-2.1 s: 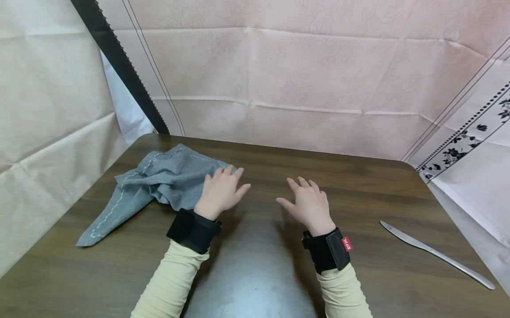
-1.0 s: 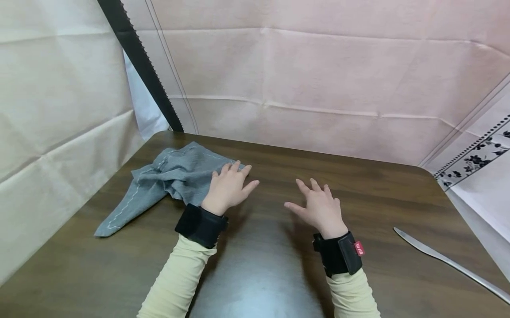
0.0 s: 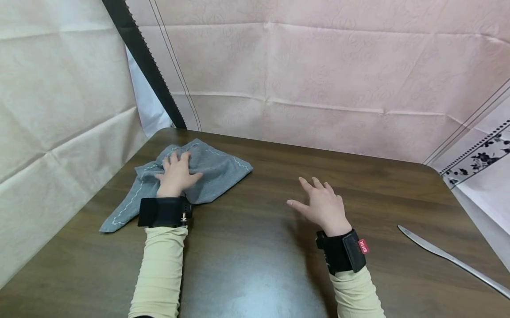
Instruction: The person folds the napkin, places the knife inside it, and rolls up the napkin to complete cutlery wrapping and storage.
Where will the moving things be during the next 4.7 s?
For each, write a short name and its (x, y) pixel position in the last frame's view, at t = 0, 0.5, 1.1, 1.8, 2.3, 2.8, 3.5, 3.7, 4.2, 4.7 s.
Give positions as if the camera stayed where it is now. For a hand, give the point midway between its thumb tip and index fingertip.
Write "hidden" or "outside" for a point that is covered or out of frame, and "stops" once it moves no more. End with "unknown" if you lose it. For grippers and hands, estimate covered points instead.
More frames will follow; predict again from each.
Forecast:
gray cloth napkin with white stitching: (190, 175) (187, 175) (192, 173) (223, 172) (253, 180) (275, 189) (284, 196) (286, 197) (281, 200) (277, 203)
left hand: (194, 163) (192, 176) (189, 169) (214, 161) (244, 168) (267, 180) (284, 197) (285, 193) (250, 185) (242, 198)
right hand: (294, 190) (293, 190) (294, 193) (294, 191) (294, 190) (294, 187) (295, 197) (295, 201) (293, 206) (297, 213)

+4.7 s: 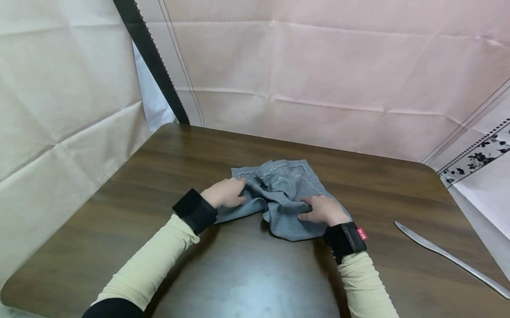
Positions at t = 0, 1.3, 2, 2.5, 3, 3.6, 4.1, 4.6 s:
gray cloth napkin with white stitching: (280, 196) (292, 197) stops
left hand: (244, 193) (228, 213) (236, 182) (236, 174) (233, 162) (223, 159) (265, 176) (263, 183)
right hand: (298, 209) (327, 213) unknown

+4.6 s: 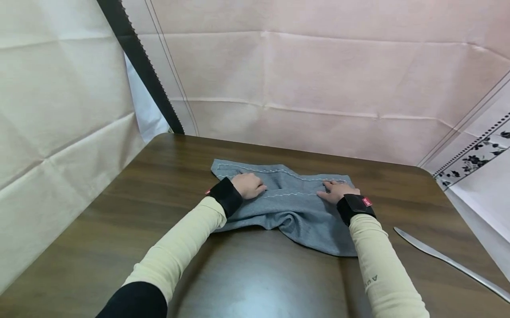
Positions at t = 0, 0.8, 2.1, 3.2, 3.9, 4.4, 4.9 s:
gray cloth napkin with white stitching: (290, 203) (289, 204) (285, 202) (288, 197) (290, 199) (295, 206) (300, 215)
left hand: (261, 191) (249, 200) (231, 186) (234, 182) stops
right hand: (320, 186) (327, 185) (333, 184) (338, 202) (346, 240) (365, 282) (377, 302)

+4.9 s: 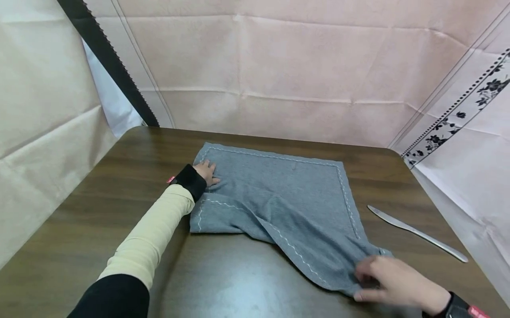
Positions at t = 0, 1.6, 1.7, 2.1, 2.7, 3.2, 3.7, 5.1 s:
gray cloth napkin with white stitching: (280, 202) (278, 194) (278, 193) (279, 189) (277, 193) (271, 205) stops
right hand: (352, 275) (312, 184) unknown

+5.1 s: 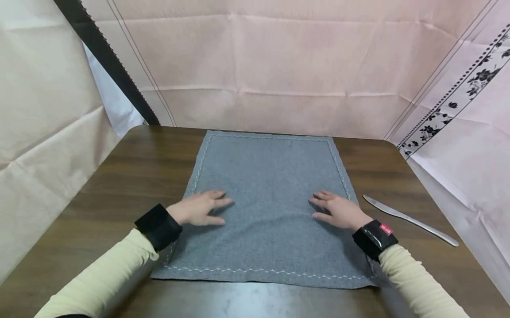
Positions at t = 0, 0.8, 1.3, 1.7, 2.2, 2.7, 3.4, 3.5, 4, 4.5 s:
gray cloth napkin with white stitching: (269, 199) (269, 203) (270, 205) (271, 204) (271, 204) (272, 204) (275, 202) (277, 200) (279, 201) (282, 209)
left hand: (224, 210) (225, 233) (217, 246) (200, 253) (165, 279) (165, 264) (219, 227) (226, 225) (229, 216) (218, 228)
right hand: (310, 207) (319, 236) (335, 258) (338, 260) (350, 270) (354, 278) (262, 244) (248, 237) (233, 220) (253, 196)

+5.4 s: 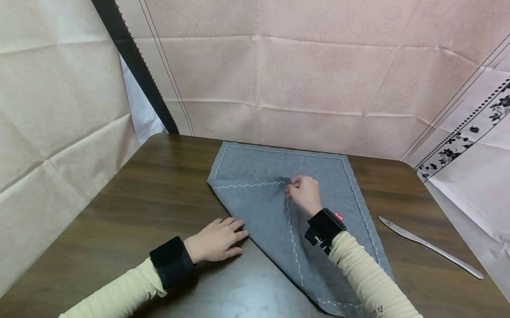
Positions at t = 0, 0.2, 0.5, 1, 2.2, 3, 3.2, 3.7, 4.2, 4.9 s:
gray cloth napkin with white stitching: (295, 217) (295, 217) (297, 217) (298, 215) (297, 212) (297, 212) (299, 211) (302, 208) (305, 205) (310, 201)
left hand: (244, 243) (246, 242) (250, 241) (257, 238) (266, 234) unknown
right hand: (287, 185) (289, 184) (292, 185) (297, 184) (306, 179) (311, 177) (312, 177) (321, 172) (331, 165) (344, 159)

